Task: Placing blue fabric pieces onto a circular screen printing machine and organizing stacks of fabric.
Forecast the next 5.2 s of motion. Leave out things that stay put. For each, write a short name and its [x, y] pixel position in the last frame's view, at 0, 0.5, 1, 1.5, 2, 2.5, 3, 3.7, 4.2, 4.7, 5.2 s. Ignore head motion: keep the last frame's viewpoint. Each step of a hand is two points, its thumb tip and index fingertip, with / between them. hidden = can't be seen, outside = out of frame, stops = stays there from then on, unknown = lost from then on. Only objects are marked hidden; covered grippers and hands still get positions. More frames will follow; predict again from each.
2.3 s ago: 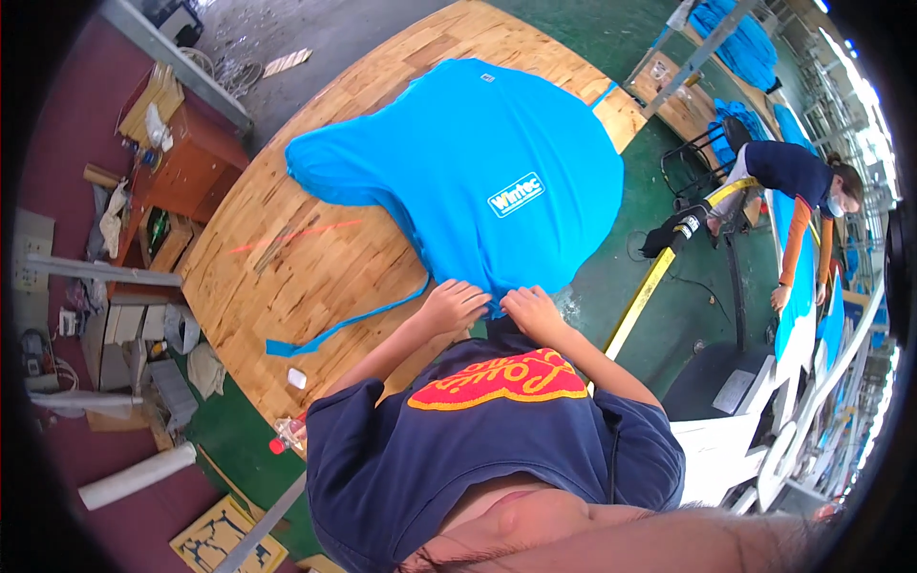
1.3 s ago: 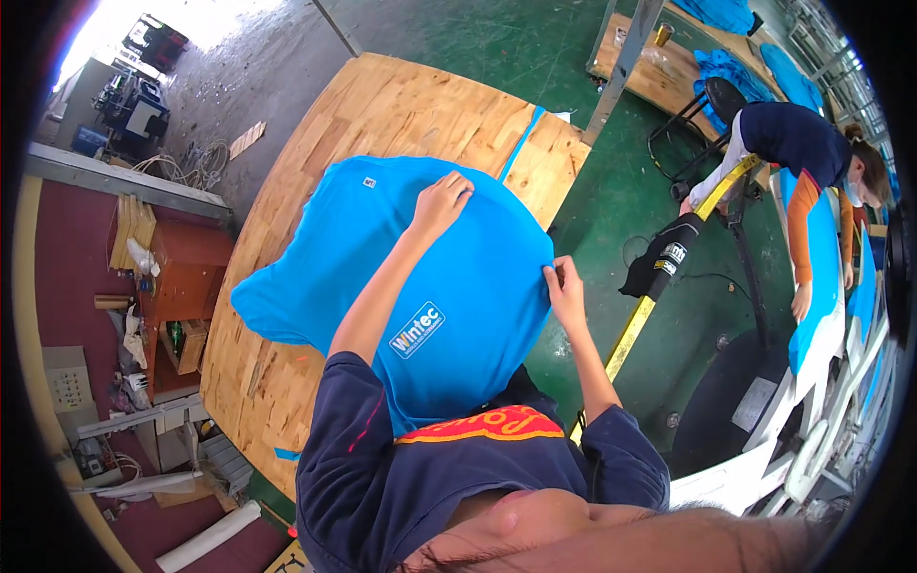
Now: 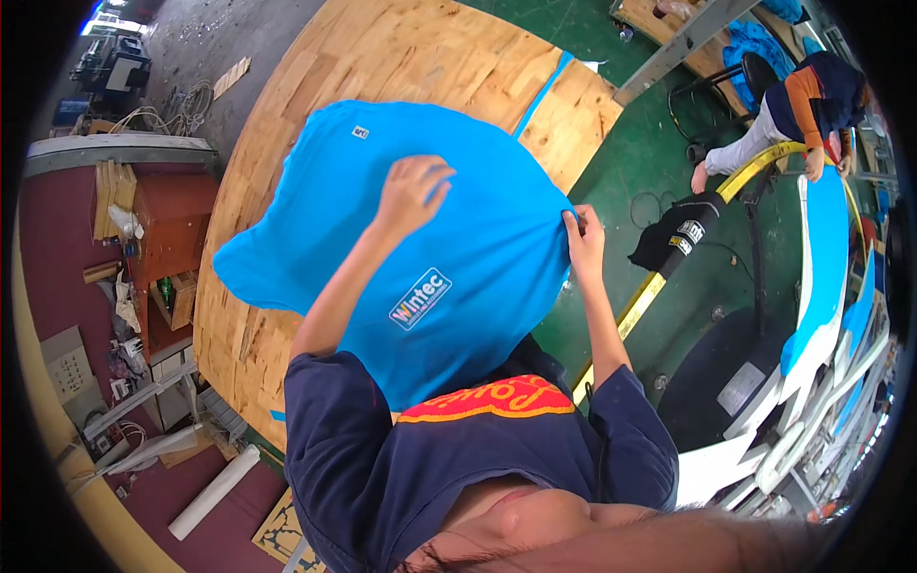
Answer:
blue fabric piece with Wintec logo: [415, 244] [413, 245] [417, 231] [412, 230] [411, 233] [413, 215] stops
blue fabric piece with Wintec logo: hidden hidden hidden hidden hidden [609, 570] [609, 570] [635, 526] [604, 547] outside outside
left hand: [443, 185]/[446, 173] [465, 374]/[484, 350] [439, 405]/[442, 393] [426, 395]/[429, 390] [426, 388]/[428, 384] [454, 432]/[450, 427] [597, 459]/[601, 453] [724, 430]/[718, 424] [562, 523]/[557, 515] [537, 517]/[559, 511] [259, 519]/[259, 532]
right hand: [571, 212]/[573, 218] [580, 262]/[568, 260] [561, 287]/[556, 281] [542, 318]/[539, 313] [522, 339]/[520, 335] [541, 397]/[534, 391] [596, 509]/[598, 505] unknown

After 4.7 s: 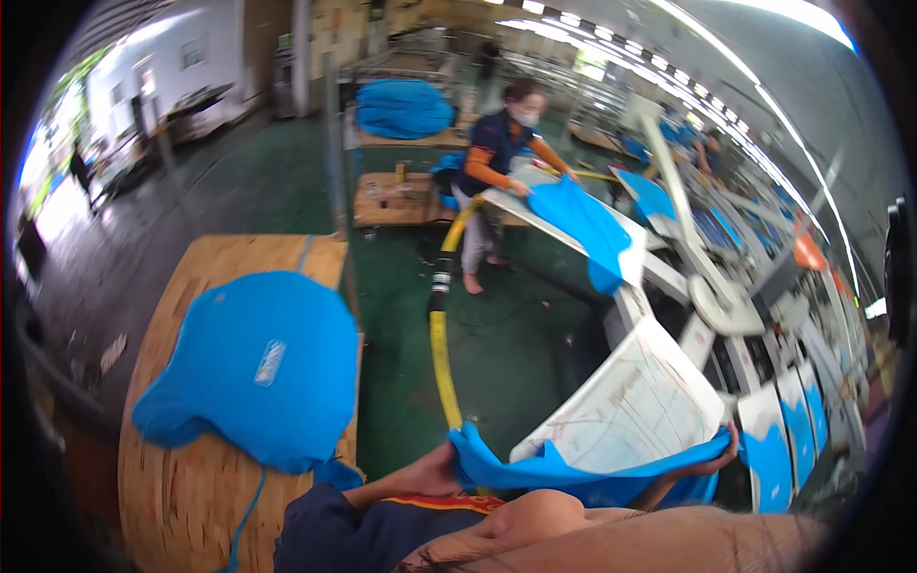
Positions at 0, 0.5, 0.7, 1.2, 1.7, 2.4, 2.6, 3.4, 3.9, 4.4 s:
blue fabric piece with Wintec logo: [587, 480] [116, 439] [73, 390] [194, 346] [222, 365] [223, 347] [226, 347] [245, 346] [263, 336] [265, 327]
left hand: [449, 441]/[481, 439] [147, 459]/[143, 422] [103, 451]/[96, 415] [123, 426]/[124, 412] [147, 439]/[151, 442] [157, 410]/[154, 411] [251, 417]/[248, 414] [310, 442]/[305, 444] [275, 287]/[276, 284] [271, 280]/[270, 276]
right hand: [722, 440]/[735, 431] [545, 185]/[569, 155] [324, 129]/[326, 99] [200, 258]/[198, 254] [210, 300]/[209, 297] [246, 353]/[243, 347] [312, 425]/[307, 414] [322, 427]/[321, 424] [325, 310]/[330, 306] [324, 296]/[328, 294]

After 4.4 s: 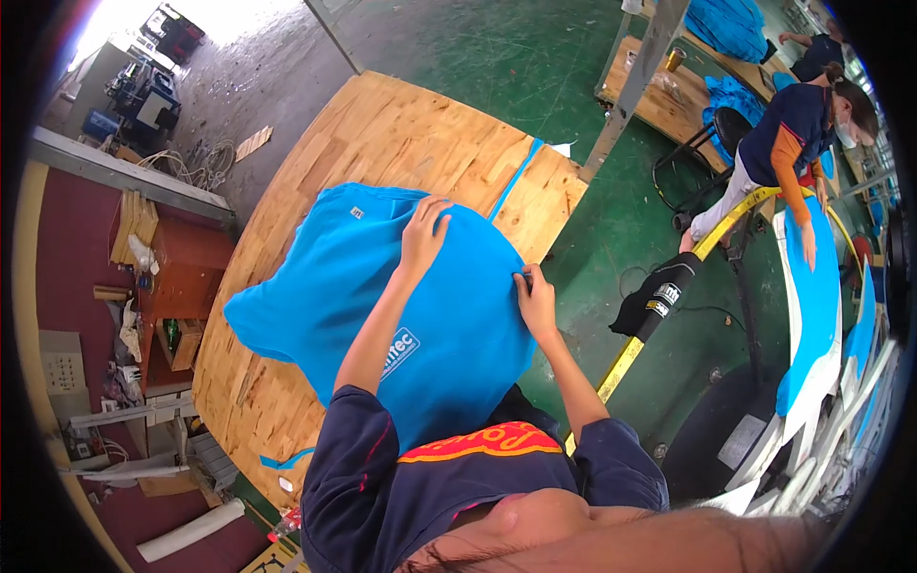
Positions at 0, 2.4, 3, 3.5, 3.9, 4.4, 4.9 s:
left hand: [446, 214]/[446, 206] [355, 204]/[352, 194] [420, 460]/[430, 437] [440, 448]/[451, 434] [490, 487]/[495, 480] [715, 468]/[698, 470] [643, 540]/[642, 536]
right hand: [517, 272]/[524, 271] [527, 278]/[533, 280] [537, 354]/[534, 358] [532, 393]/[530, 394] [594, 528]/[597, 524] [581, 564]/[596, 567] [589, 569]/[603, 572]

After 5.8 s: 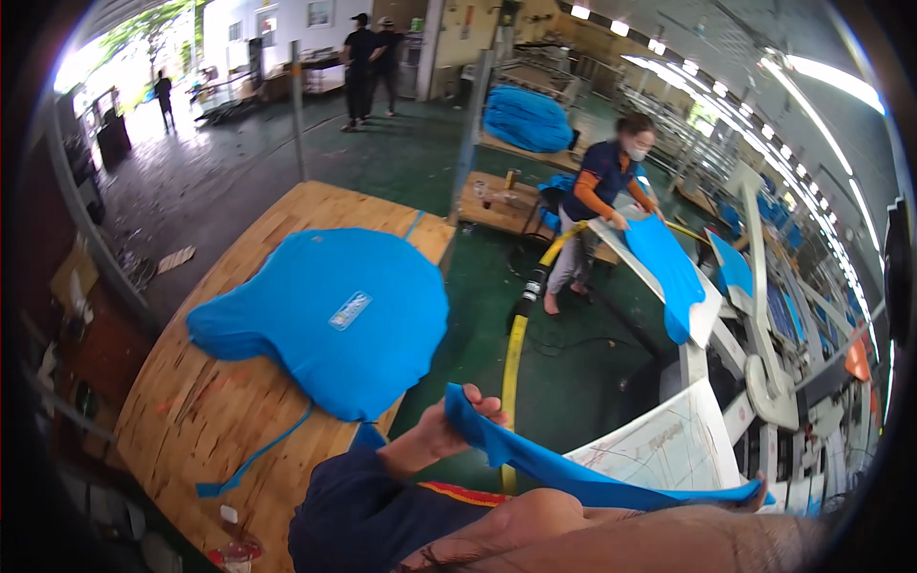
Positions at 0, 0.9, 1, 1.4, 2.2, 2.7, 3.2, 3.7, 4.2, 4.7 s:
blue fabric piece with Wintec logo: [587, 484] [316, 274] [319, 282] [323, 331] [327, 317] [336, 321] [339, 322] [350, 332] [349, 336] [341, 329]
left hand: [448, 395]/[466, 394] [154, 329]/[153, 308] [168, 328]/[169, 311] [196, 356]/[203, 358] [189, 346]/[192, 350] [189, 327]/[188, 332] [250, 274]/[252, 268] [366, 251]/[365, 249] [372, 279]/[376, 266] [371, 423]/[371, 405]
right hand: [749, 488]/[764, 485] [360, 156]/[358, 141] [334, 180]/[330, 171] [311, 254]/[310, 251] [348, 345]/[346, 335] [380, 402]/[381, 396] [409, 317]/[410, 314] [430, 278]/[435, 279] [436, 290]/[444, 294] [456, 319]/[454, 326]

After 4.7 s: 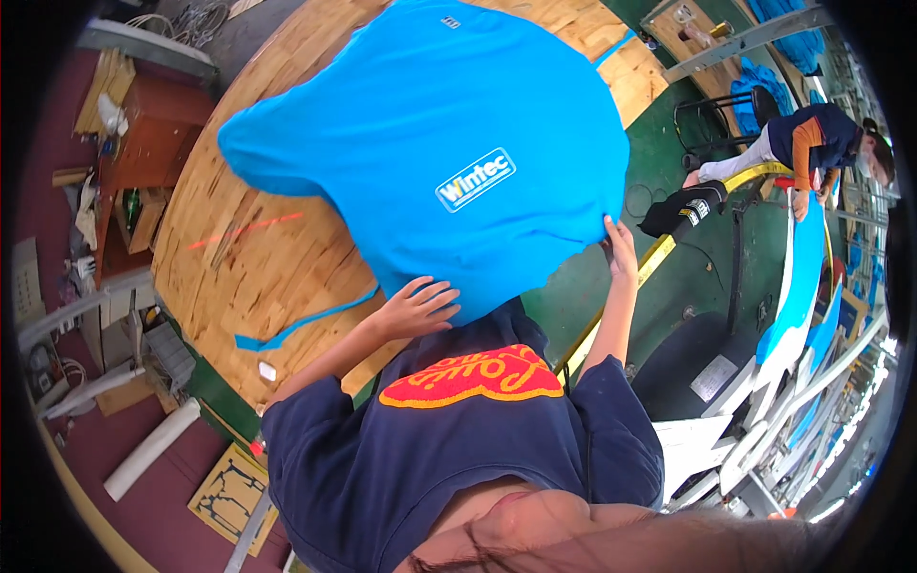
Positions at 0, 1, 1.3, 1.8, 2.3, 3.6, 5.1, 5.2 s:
blue fabric piece with Wintec logo: hidden hidden hidden hidden hidden [612, 473] [597, 476] [596, 483]
left hand: [448, 323]/[457, 307] [436, 321]/[441, 309] [415, 313]/[412, 305] [331, 130]/[312, 112] [323, 147]/[303, 123] [543, 397]/[550, 391] [597, 455]/[586, 452] [596, 455]/[586, 457]
right hand: [610, 213]/[602, 213] [619, 222]/[626, 217] [572, 133]/[581, 118] [397, 43]/[394, 16] [448, 72]/[441, 41] [597, 464]/[608, 466] [601, 494]/[608, 493] [591, 509]/[596, 511]

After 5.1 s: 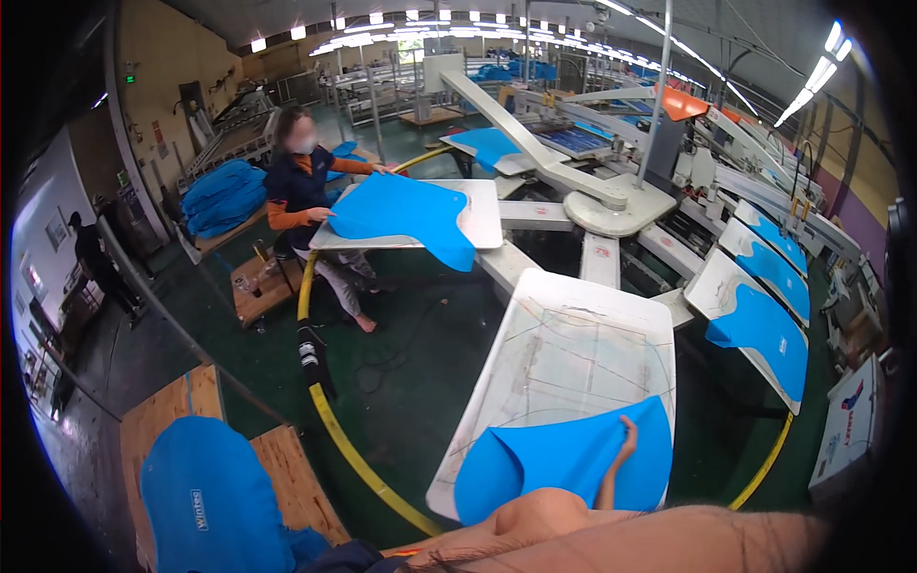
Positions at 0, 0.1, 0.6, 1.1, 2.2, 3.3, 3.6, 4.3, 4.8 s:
blue fabric piece with Wintec logo: [566, 458] [560, 467] [321, 562] hidden [194, 520] [193, 512] [202, 519] [213, 508] [205, 499]
left hand: [503, 477]/[514, 484] [475, 488]/[494, 494] [213, 549]/[220, 532] unknown
right hand: [623, 429]/[624, 419] [642, 440]/[648, 431] [515, 430]/[530, 420] [85, 381]/[76, 366] [144, 469]/[142, 469] [256, 549]/[254, 544] outside [238, 458]/[241, 450] [212, 419]/[215, 416]

